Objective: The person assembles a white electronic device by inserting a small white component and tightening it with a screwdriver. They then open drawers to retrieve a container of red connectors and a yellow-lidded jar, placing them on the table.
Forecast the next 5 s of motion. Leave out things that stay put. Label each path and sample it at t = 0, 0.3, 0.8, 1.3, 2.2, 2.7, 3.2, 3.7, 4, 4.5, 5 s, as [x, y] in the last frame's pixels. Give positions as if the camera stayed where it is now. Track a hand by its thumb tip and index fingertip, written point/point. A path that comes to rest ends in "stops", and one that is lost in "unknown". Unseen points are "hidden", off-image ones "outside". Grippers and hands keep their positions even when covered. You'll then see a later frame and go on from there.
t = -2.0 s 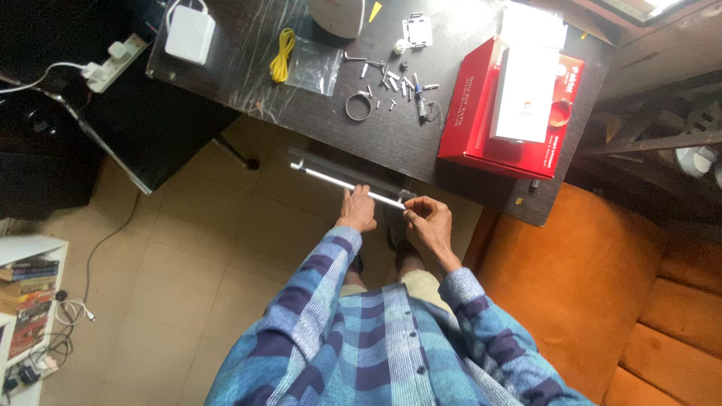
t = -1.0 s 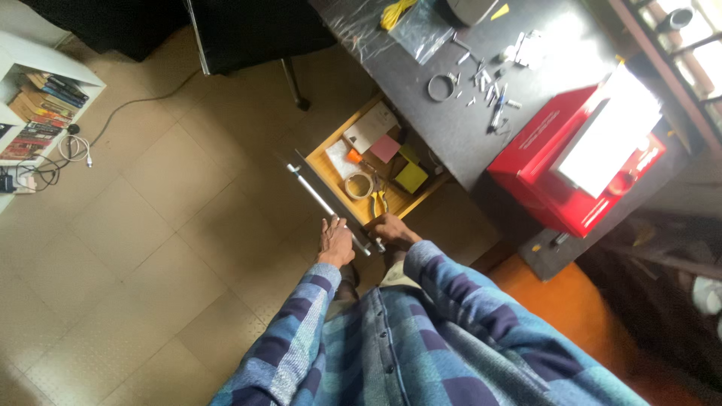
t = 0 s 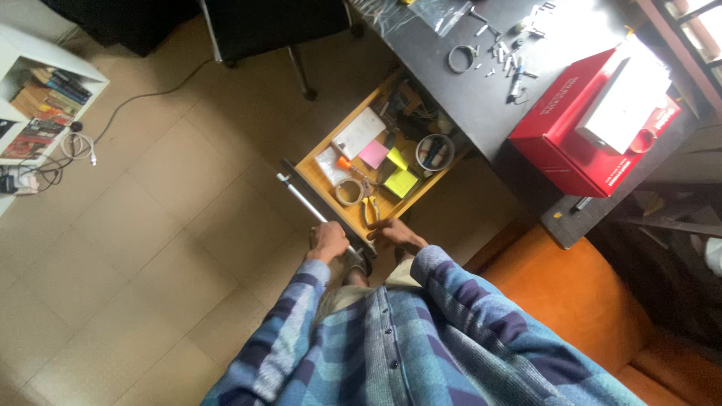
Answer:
round white plastic cup: [434, 152] [434, 152] [436, 160] [462, 123] [470, 123] [472, 125] [471, 125] stops
small white glue bottle: hidden hidden hidden [449, 137] [449, 137] [450, 126] [443, 133] [437, 138] [456, 109] [367, 187] [367, 187]
left hand: [344, 242]/[343, 236] [369, 212]/[369, 206] [411, 207]/[407, 201] [456, 142]/[439, 115] [455, 145]/[447, 100] [456, 150]/[451, 103] [453, 141]/[447, 108] [451, 141]/[448, 109] [449, 141]/[444, 109] [450, 146]/[443, 107] [453, 149]/[442, 107]
right hand: [373, 237]/[368, 230] [440, 175]/[445, 173] [444, 161]/[455, 163] [483, 133]/[479, 141] [484, 144]/[475, 124] [490, 133]/[485, 116] [481, 143]/[483, 131] [477, 144]/[480, 134] [496, 113]/[506, 105] [470, 147]/[472, 136] [472, 151]/[462, 136]

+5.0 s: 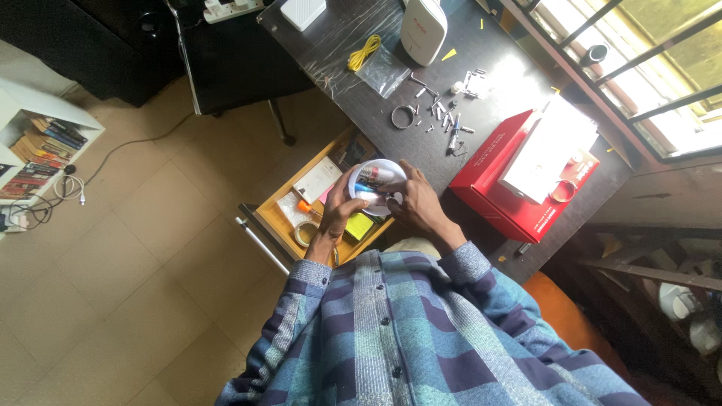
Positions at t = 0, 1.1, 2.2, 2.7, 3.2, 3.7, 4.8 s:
round white plastic cup: [377, 186] [355, 188] [333, 252] [320, 239] [317, 234] [317, 235] [303, 227]
loose yellow sticky note: hidden hidden [345, 208] [353, 200] [362, 221] hidden hidden
left hand: [364, 205]/[361, 167] [345, 196]/[342, 184] [328, 264]/[317, 256] [313, 251]/[304, 242] [310, 247]/[303, 240] [310, 247]/[304, 239] [299, 241]/[292, 232]
right hand: [388, 204]/[379, 191] [422, 186]/[414, 175] [355, 234]/[352, 238] [360, 209]/[365, 204] [367, 231]/[366, 232] [351, 231]/[364, 204] [354, 236]/[367, 207]

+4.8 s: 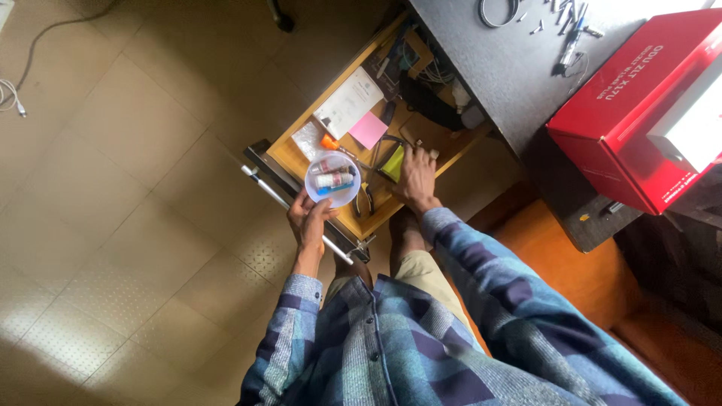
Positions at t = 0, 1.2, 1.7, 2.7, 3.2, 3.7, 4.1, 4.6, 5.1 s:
round white plastic cup: [333, 179] [371, 173] [398, 181] [378, 196] stops
black case with yellow sticky notes on top: [395, 165] [369, 213] [366, 215] [359, 222] stops
left hand: [328, 200]/[315, 183] [356, 192]/[346, 175] [378, 194]/[366, 178] [359, 217]/[351, 204] [352, 223]/[345, 217] stops
right hand: [393, 185]/[414, 146] [374, 220]/[376, 191] [415, 159]/[420, 141] [410, 180]/[408, 176] [402, 185]/[403, 187] [401, 192]/[403, 183] [419, 185]/[416, 175] [433, 166]/[439, 150] [399, 198]/[395, 178]

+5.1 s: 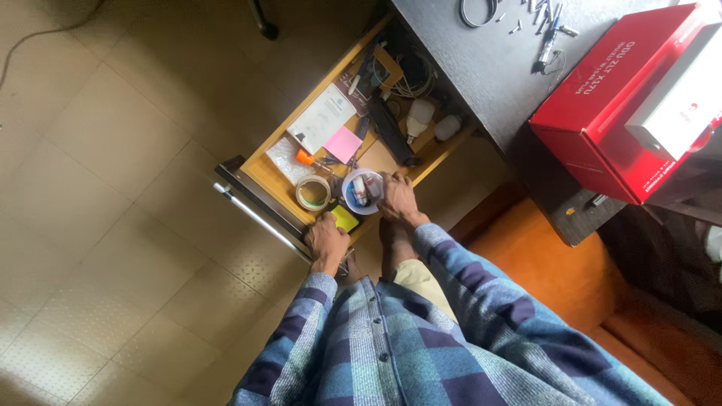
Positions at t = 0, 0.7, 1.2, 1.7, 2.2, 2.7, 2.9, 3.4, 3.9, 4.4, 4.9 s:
brown printed product box: [371, 77] [371, 77] [371, 77] [371, 77] [371, 77] [371, 77] [371, 77] [364, 83] [406, 129] [379, 98] [401, 123]
long black pouch: [390, 132] [406, 137] [397, 173] [390, 182] stops
left hand: [339, 227]/[332, 221] [340, 228]/[334, 218] [340, 227]/[333, 218] [343, 229]/[334, 219] [342, 227]/[333, 219] [342, 227]/[334, 221] [340, 224]/[334, 220] [338, 222]/[332, 219] [343, 213]/[337, 207] [342, 210]/[336, 205] [341, 207]/[335, 202]
right hand: [387, 197]/[382, 177] [398, 180]/[396, 159] [398, 179]/[398, 160] [402, 125]/[394, 102] [407, 146]/[414, 143] [398, 129]/[404, 126] [388, 110]/[372, 116] [384, 90]/[381, 92] [423, 141]/[418, 144] [404, 108]/[403, 116] [416, 138]/[415, 143]

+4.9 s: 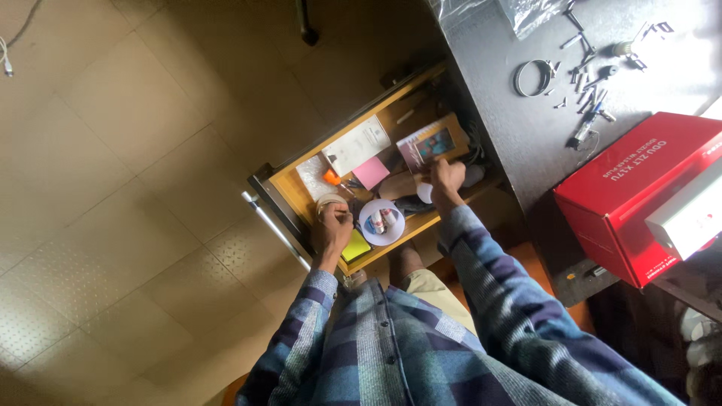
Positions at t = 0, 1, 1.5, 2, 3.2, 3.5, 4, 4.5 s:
round white plastic cup: [381, 222] [381, 222] [381, 222] [381, 222] [381, 222] [381, 222] [391, 229] [417, 192]
pink sticky note pad: [370, 173] [370, 173] [370, 173] [370, 173] [377, 190] [402, 180] [402, 174] [402, 174]
flat white box: [357, 145] [357, 145] [362, 165] [423, 199] [358, 172] stops
brown printed product box: [433, 144] [412, 118] [417, 122] stops
left hand: [351, 211]/[346, 205] [341, 191]/[327, 178] [346, 193]/[322, 172] [387, 224]/[380, 206] [356, 240]/[349, 228] [355, 244]/[349, 232] [325, 250]/[321, 239] [329, 234]/[318, 212]
right hand: [438, 159]/[435, 164] [395, 153]/[405, 130] [382, 168]/[396, 144] [447, 200]/[455, 185] [395, 178]/[398, 173] [420, 181]/[417, 171] [415, 215]/[415, 207] [434, 207]/[435, 202]

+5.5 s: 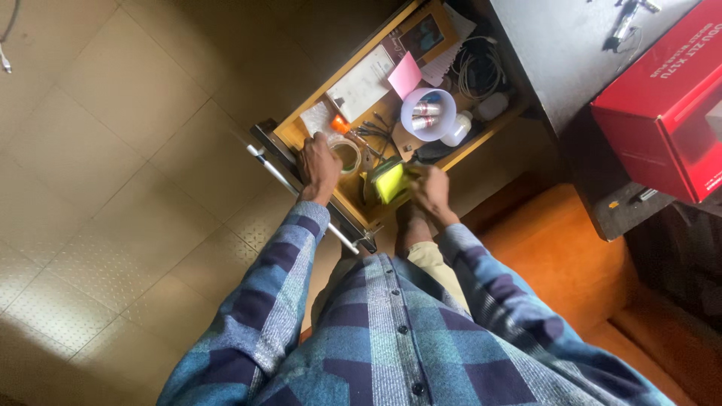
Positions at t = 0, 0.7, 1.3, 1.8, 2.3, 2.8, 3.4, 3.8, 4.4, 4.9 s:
black case with yellow sticky notes on top: [388, 182] [387, 185] [380, 183] [381, 179] [388, 183] [407, 157] [400, 162] [393, 166] [390, 171] [396, 165]
left hand: [331, 152]/[325, 141] [365, 163]/[371, 154] [353, 169]/[369, 165] [352, 159]/[377, 146] [353, 156]/[385, 145] [379, 151]/[377, 144] [378, 167]/[368, 131] [402, 183]/[365, 132] [414, 186]/[366, 136] [369, 166]/[364, 160]
right hand: [408, 176]/[407, 166] [404, 187]/[406, 173] [405, 188]/[405, 172] [405, 182]/[408, 173] [414, 169]/[424, 150] [442, 159]/[439, 146] [426, 163]/[433, 165] [420, 169]/[429, 174] [419, 181]/[420, 178] [415, 170]/[426, 170]

